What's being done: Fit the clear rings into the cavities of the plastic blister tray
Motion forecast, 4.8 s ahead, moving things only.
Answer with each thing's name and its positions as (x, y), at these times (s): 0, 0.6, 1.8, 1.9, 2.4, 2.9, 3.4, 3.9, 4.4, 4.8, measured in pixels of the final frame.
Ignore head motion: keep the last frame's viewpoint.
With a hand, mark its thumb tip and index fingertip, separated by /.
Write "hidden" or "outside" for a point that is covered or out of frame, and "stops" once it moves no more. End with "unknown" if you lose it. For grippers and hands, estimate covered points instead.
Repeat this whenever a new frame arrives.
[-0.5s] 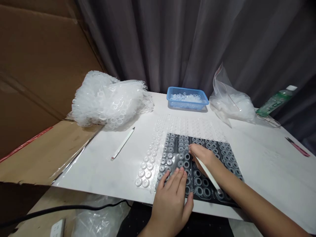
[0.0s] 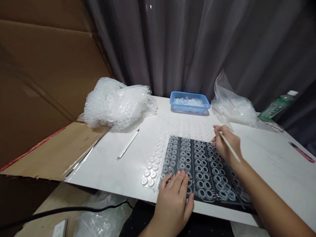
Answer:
white pen-shaped pick tool: (229, 146) (211, 140) (212, 149) (212, 149) (212, 151) (212, 160) (208, 137) (209, 139) (209, 147) (216, 141)
left hand: (191, 193)/(192, 177) (188, 128)/(192, 119) (186, 149)/(190, 135) (186, 149)/(190, 134) (187, 150)/(189, 134) (187, 151)/(184, 133) (184, 141)/(181, 131) (184, 142)/(182, 131) (186, 146)/(183, 128) (185, 147)/(183, 129)
right hand: (212, 134)/(209, 134) (193, 142)/(194, 144) (193, 149)/(192, 150) (193, 149)/(192, 150) (193, 150)/(191, 151) (198, 143)/(194, 143) (192, 140)/(192, 141) (192, 143)/(192, 144) (192, 144)/(190, 146) (200, 133)/(199, 134)

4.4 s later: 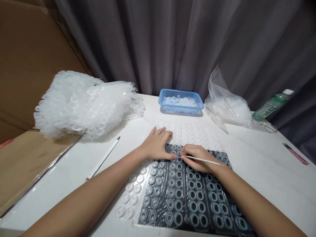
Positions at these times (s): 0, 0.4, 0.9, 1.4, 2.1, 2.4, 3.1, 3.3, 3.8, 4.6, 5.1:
white pen-shaped pick tool: (203, 160) (212, 153) (204, 149) (200, 156) (202, 135) (201, 135) (200, 139) (200, 138) (199, 145) (201, 138) (199, 139)
left hand: (177, 158)/(173, 135) (176, 160)/(173, 136) (177, 160)/(178, 141) (177, 160)/(178, 141) (176, 159)/(178, 145) stops
right hand: (184, 157)/(182, 160) (193, 142)/(192, 144) (184, 150)/(184, 151) (182, 152)/(182, 154) (186, 140)/(187, 141) (183, 140)/(185, 141) (184, 143)/(183, 144) (184, 142)/(184, 144) (182, 144)/(182, 147) (183, 139)/(182, 139) (182, 140)/(181, 141)

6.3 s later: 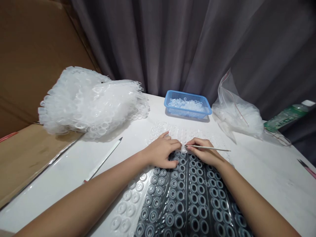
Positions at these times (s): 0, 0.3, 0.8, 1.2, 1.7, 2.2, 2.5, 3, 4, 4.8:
white pen-shaped pick tool: (207, 147) (205, 152) (203, 158) (219, 138) (206, 133) (208, 135) (209, 136) (206, 137) (211, 138) (201, 141)
left hand: (177, 164)/(181, 152) (177, 163)/(180, 152) (178, 164)/(179, 154) (179, 162)/(180, 153) (180, 160)/(183, 151) (178, 154)/(182, 147) (179, 156)/(186, 144) (180, 158)/(187, 145) (180, 160)/(185, 147) (179, 161)/(184, 142)
right hand: (188, 147)/(187, 148) (187, 148)/(186, 149) (190, 144)/(187, 146) (207, 128)/(206, 129) (188, 134)/(188, 136) (189, 137)/(188, 137) (190, 138)/(188, 137) (188, 139)/(187, 139) (196, 129)/(195, 130) (186, 137)/(184, 139)

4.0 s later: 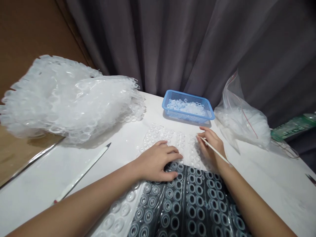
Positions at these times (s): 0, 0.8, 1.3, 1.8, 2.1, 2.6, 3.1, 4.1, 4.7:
white pen-shaped pick tool: (215, 150) (203, 152) (214, 146) (205, 139) (205, 140) (202, 149) (206, 133) (201, 139) (201, 130)
left hand: (177, 176)/(184, 159) (177, 176)/(183, 152) stops
right hand: (198, 138)/(196, 138) (186, 147)/(184, 148) (197, 136)/(196, 138) (187, 139)/(187, 141) (187, 140)/(187, 141) (188, 140)/(186, 141) (188, 133)/(189, 136) (186, 137)/(184, 138) (184, 131)/(184, 133)

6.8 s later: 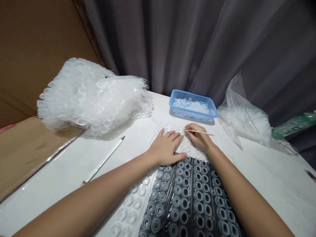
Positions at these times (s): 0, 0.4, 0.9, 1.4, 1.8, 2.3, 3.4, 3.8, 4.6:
white pen-shaped pick tool: (199, 132) (206, 127) (203, 128) (202, 128) (200, 133) (208, 132) (201, 141) (207, 138) (202, 145)
right hand: (187, 130)/(185, 131) (194, 124)/(193, 126) (188, 130)/(188, 132) (188, 130)/(187, 131) (186, 132)/(185, 133) (191, 130)/(190, 131) (193, 132)/(190, 134) (189, 140)/(188, 141) (187, 143)/(185, 144)

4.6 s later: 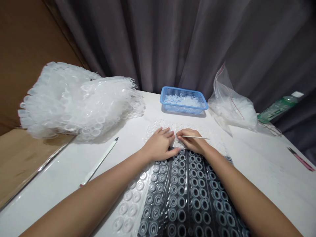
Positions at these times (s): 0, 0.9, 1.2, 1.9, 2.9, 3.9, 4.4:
white pen-shaped pick tool: (193, 137) (199, 138) (198, 139) (211, 137) (199, 144) (205, 145) (200, 149)
left hand: (180, 150)/(177, 139) (178, 151)/(176, 149) (179, 151)/(175, 149) (175, 146)/(175, 149) (175, 147)/(175, 147) (172, 152)/(175, 145) (174, 153)/(175, 150)
right hand: (179, 137)/(177, 139) (182, 142)/(179, 142) (182, 141)/(179, 142) (192, 134)/(191, 136) (182, 146)/(179, 147) (185, 147)/(183, 147) (182, 152)/(179, 152)

